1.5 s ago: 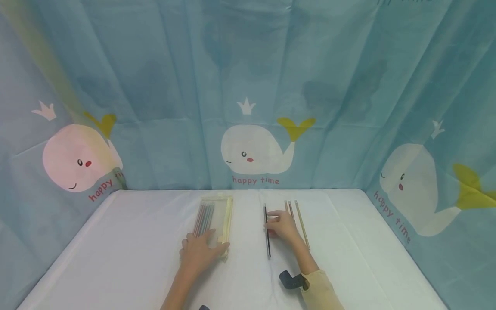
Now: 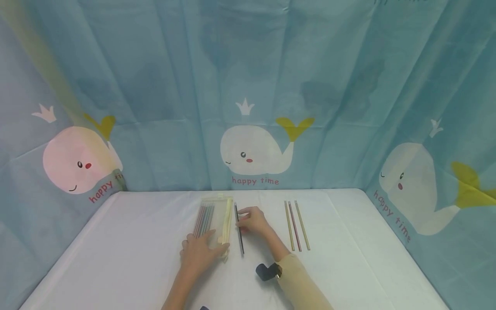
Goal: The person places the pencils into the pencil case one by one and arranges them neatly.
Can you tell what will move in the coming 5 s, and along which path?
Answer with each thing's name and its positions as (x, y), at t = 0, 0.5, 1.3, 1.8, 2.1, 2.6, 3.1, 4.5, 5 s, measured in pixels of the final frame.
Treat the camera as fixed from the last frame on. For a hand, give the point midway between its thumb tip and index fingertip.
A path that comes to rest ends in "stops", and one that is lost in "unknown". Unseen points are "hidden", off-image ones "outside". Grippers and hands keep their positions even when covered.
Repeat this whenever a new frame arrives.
right hand: (232, 220) (225, 220) (219, 218) (222, 220) (232, 219) (244, 218) (257, 217) (281, 215) (277, 218)

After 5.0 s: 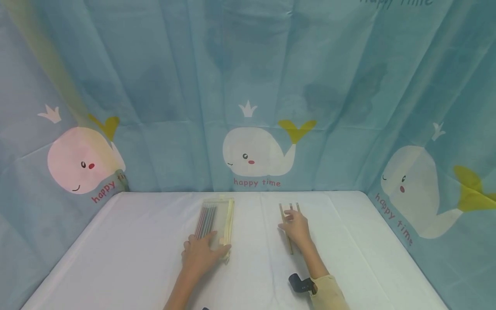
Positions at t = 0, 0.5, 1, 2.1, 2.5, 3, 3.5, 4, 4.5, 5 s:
yellow pencil: (286, 228) (280, 229) (280, 229) (278, 227) (274, 228) (267, 230) (259, 231) (251, 230) (243, 230) (238, 232)
right hand: (279, 220) (275, 225) (276, 226) (274, 222) (269, 223) (261, 225) (253, 225) (244, 225) (236, 226) (230, 225)

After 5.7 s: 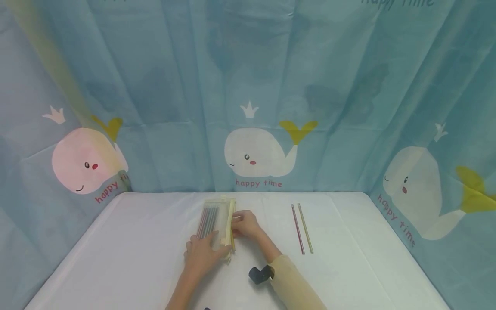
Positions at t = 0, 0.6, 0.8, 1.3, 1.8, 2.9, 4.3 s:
right hand: (225, 224) (222, 224) (221, 225) (228, 226) (243, 227) (273, 217) (291, 220)

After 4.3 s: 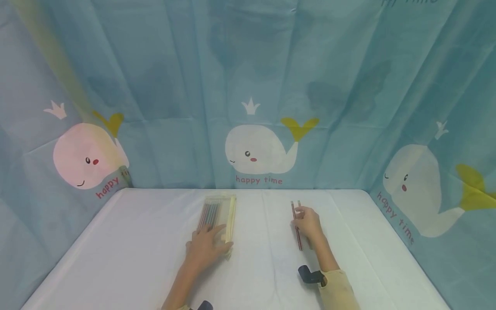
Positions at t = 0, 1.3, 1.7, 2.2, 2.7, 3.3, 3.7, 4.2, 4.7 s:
red pencil: (296, 226) (293, 226) (292, 226) (287, 224) (275, 227) (262, 227) (254, 229) (245, 228) (238, 229)
right hand: (291, 217) (290, 222) (288, 220) (283, 218) (271, 221) (257, 222) (247, 224) (238, 222) (230, 221)

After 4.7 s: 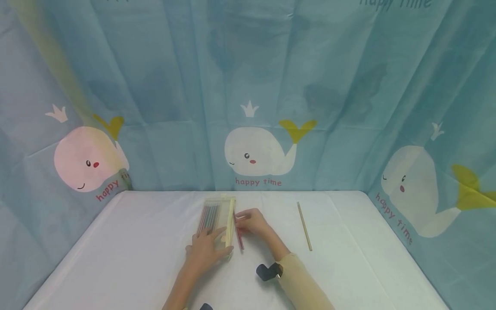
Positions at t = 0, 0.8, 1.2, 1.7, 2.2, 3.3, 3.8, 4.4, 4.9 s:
right hand: (230, 222) (223, 220) (223, 221) (227, 220) (240, 220) (284, 212) (297, 211) (298, 222) (301, 226)

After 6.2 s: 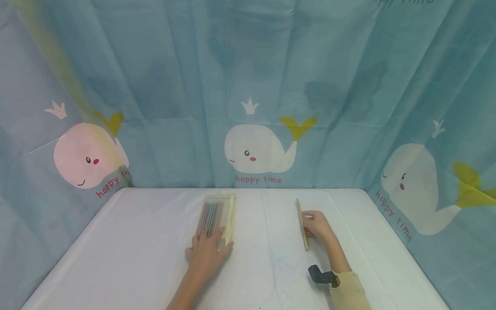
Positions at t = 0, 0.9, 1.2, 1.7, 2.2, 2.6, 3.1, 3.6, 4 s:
yellow pencil: (301, 224) (295, 223) (291, 224) (282, 223) (271, 224) (261, 223) (249, 223) (240, 224) (236, 226)
right hand: (299, 220) (290, 220) (286, 219) (278, 218) (266, 218) (256, 218) (243, 219) (234, 219) (230, 219)

